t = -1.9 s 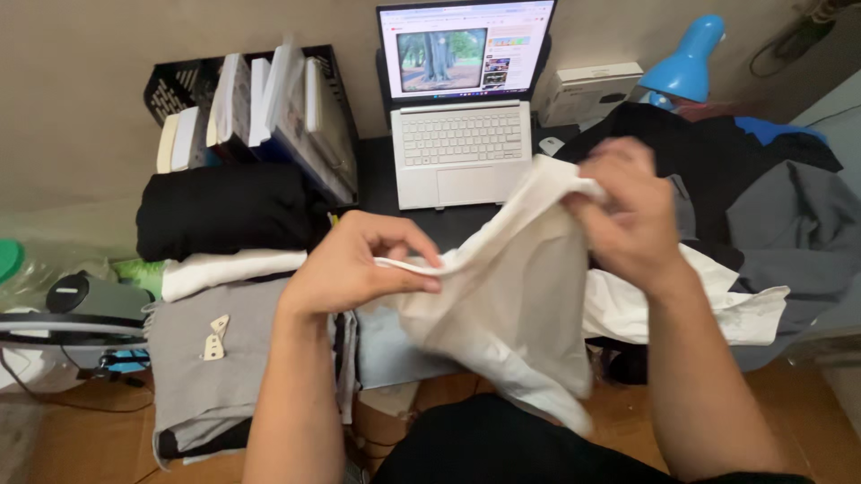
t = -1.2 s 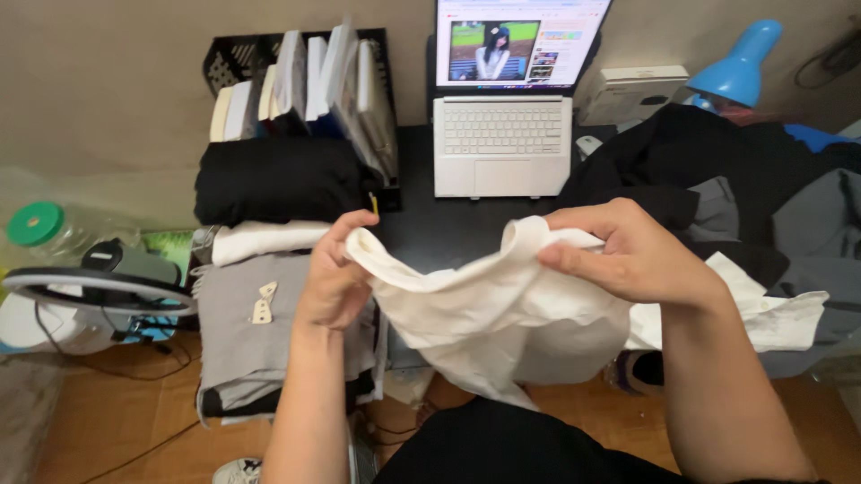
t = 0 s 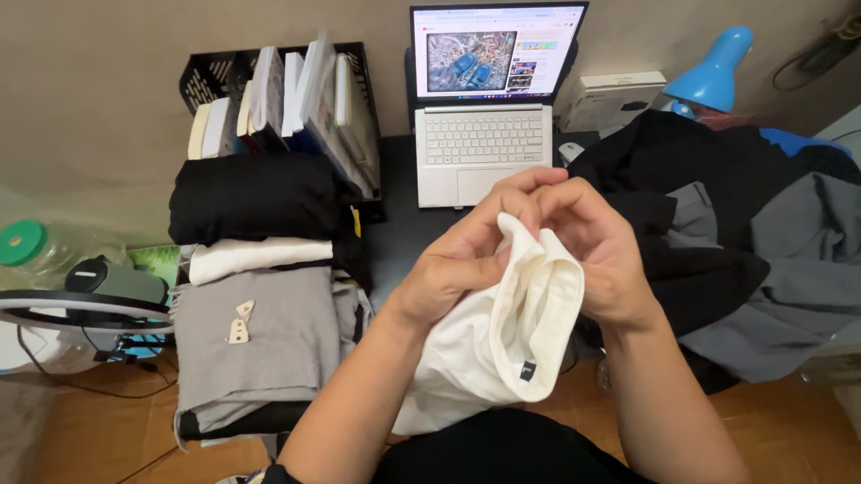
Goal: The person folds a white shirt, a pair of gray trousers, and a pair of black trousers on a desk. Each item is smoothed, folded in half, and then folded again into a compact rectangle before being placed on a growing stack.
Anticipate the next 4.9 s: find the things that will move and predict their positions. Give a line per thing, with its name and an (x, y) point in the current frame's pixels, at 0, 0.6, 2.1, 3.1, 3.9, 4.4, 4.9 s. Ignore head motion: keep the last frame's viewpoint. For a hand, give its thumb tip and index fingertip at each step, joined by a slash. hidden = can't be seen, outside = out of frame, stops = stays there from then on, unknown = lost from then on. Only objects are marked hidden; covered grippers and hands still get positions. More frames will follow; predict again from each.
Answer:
white long-sleeved shirt: (491, 329) (512, 280) (397, 265) (393, 261) (388, 254) (445, 236) (468, 236)
left hand: (517, 255)/(531, 237) (522, 239)/(483, 177) (298, 162)/(289, 147) (301, 152)/(289, 130) (312, 135)/(299, 115) (335, 119)/(329, 104) (393, 133)/(375, 119)
right hand: (539, 260)/(536, 220) (549, 181)/(545, 184) (496, 278)/(496, 268) (489, 366)/(484, 339) (459, 320)/(453, 312) (582, 245)/(594, 250) (591, 257)/(594, 260)

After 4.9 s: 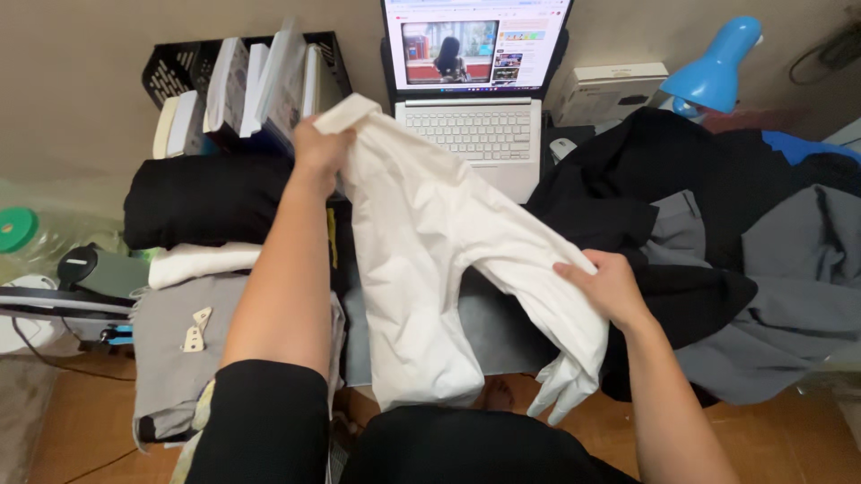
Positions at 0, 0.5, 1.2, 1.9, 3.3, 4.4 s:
white long-sleeved shirt: (430, 242) (435, 268) (427, 257) (432, 277) (436, 256) (482, 257)
left hand: (353, 133)/(337, 117) (432, 234)/(432, 215) (430, 266)/(438, 267) (420, 247)/(427, 244) (420, 361)/(433, 345) (427, 403)/(421, 391)
right hand: (557, 268)/(562, 269) (531, 272)/(536, 263) (438, 296)/(438, 277) (427, 401)/(432, 378) (455, 173)/(450, 172) (525, 168)/(518, 162)

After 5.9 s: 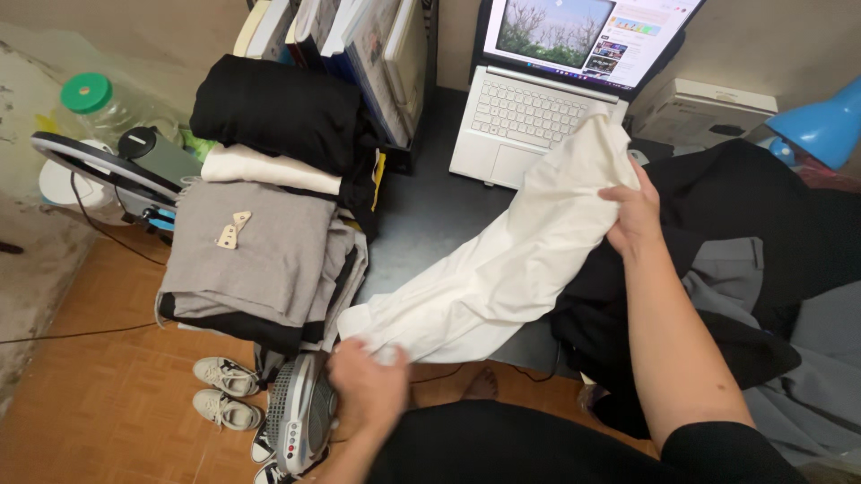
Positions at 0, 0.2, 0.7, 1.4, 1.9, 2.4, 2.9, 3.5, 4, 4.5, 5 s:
white long-sleeved shirt: (511, 262) (500, 263) (446, 295) (449, 316) (464, 319) (466, 313) (468, 314) (463, 315) (460, 312) (463, 315) (469, 312)
left hand: (396, 349)/(362, 344) (482, 344)/(484, 315) (395, 279)/(409, 261) (428, 297)/(405, 281) (475, 246)/(467, 246) (458, 228)/(463, 236) (464, 233)/(466, 237) (465, 234)/(468, 239) (457, 230)/(460, 235) (463, 233)/(466, 238) (474, 225)/(466, 237)
right hand: (602, 196)/(619, 155) (584, 197)/(586, 150) (458, 352)/(402, 329) (534, 310)/(533, 292) (527, 321)/(528, 311) (552, 299)/(535, 307) (534, 291)/(535, 303) (524, 292)/(525, 289) (538, 295)/(534, 297) (523, 291)/(524, 297) (516, 283)/(529, 272)

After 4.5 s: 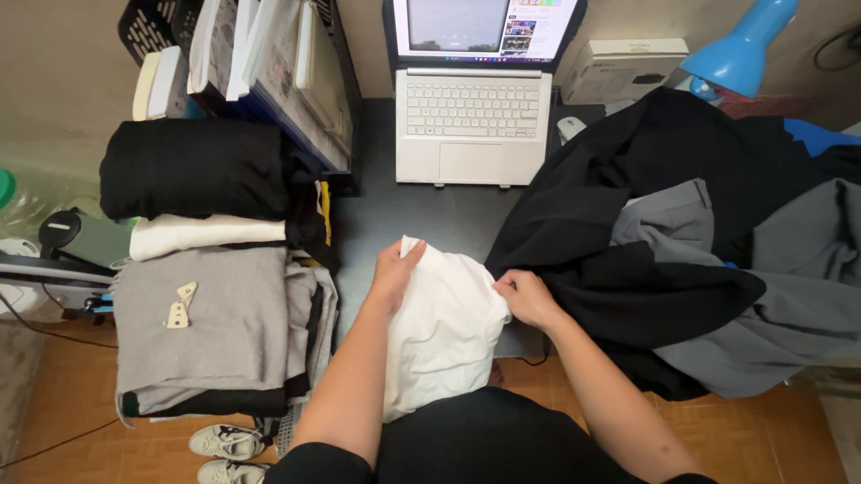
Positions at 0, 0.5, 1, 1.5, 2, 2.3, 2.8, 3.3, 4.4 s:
white long-sleeved shirt: (444, 325) (448, 321) (433, 316) (426, 276) (408, 300) (426, 302) (430, 313) (436, 307) (429, 290)
left hand: (423, 245)/(427, 248) (432, 233)/(428, 245) (434, 371)/(435, 349) (441, 327)/(440, 300) (359, 299)/(343, 290) (411, 282)/(376, 260) (396, 272)/(387, 270) (394, 269)/(392, 270) (375, 266)/(376, 261)
right hand: (496, 285)/(499, 291) (487, 282)/(496, 266) (452, 289)/(449, 268) (458, 233)/(453, 213) (422, 365)/(406, 324) (434, 385)/(413, 340) (449, 291)/(453, 298) (475, 281)/(480, 290) (475, 262)/(481, 263)

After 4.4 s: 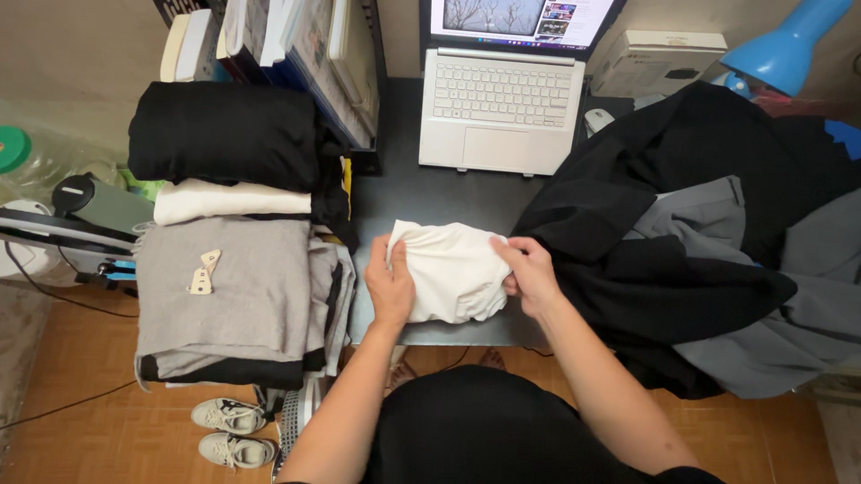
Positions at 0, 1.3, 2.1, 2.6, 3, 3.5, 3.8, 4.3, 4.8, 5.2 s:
white long-sleeved shirt: (451, 272) (436, 265) (425, 280) (405, 189) (391, 230) (390, 239) (394, 239) (391, 232) (428, 239) (428, 239)
left hand: (400, 243)/(401, 238) (364, 231)/(360, 226) (415, 307)/(388, 276) (370, 255)/(370, 253) (381, 290)/(343, 258) (404, 310)/(396, 269) (386, 296)/(391, 261) (436, 296)/(417, 240) (589, 231)/(601, 218) (736, 248)/(734, 217)
right hand: (497, 247)/(502, 248) (504, 244)/(473, 248) (449, 287)/(448, 262) (419, 244)/(419, 211) (396, 265)/(399, 234) (393, 248)/(406, 209) (404, 235)/(413, 203) (432, 224)/(428, 204) (668, 221)/(672, 212) (725, 297)/(768, 260)

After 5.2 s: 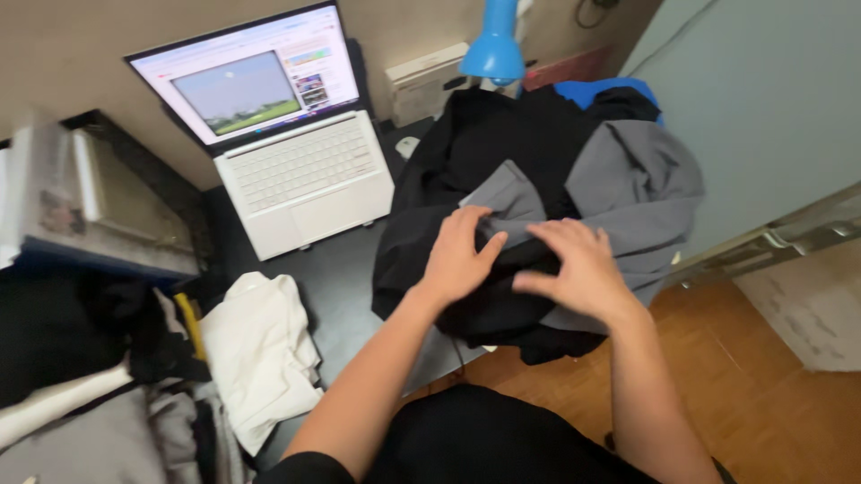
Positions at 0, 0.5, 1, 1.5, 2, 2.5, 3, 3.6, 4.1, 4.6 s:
gray trousers: (626, 208) (626, 208) (626, 208) (607, 228) (639, 248) (682, 294) (671, 316) (557, 246) (350, 434) outside
black trousers: (464, 215) (470, 255) (398, 275) (402, 272) (439, 247) (518, 173) (555, 168) (507, 162) stops
left hand: (504, 236)/(491, 210) (459, 250)/(451, 240) (205, 362)/(230, 360) (357, 297)/(318, 290) (387, 304)/(368, 293) (519, 159)/(510, 139) (604, 187)/(542, 111) (467, 305)/(466, 253) (185, 460)/(203, 432) outside
right hand: (521, 280)/(534, 233) (508, 286)/(502, 272) (448, 304)/(443, 280) (486, 270)/(493, 251) (693, 229)/(671, 201) (775, 276)/(752, 241) (770, 308)/(740, 269) (621, 176)/(559, 169) (488, 314)/(455, 327) (344, 416)/(303, 425)

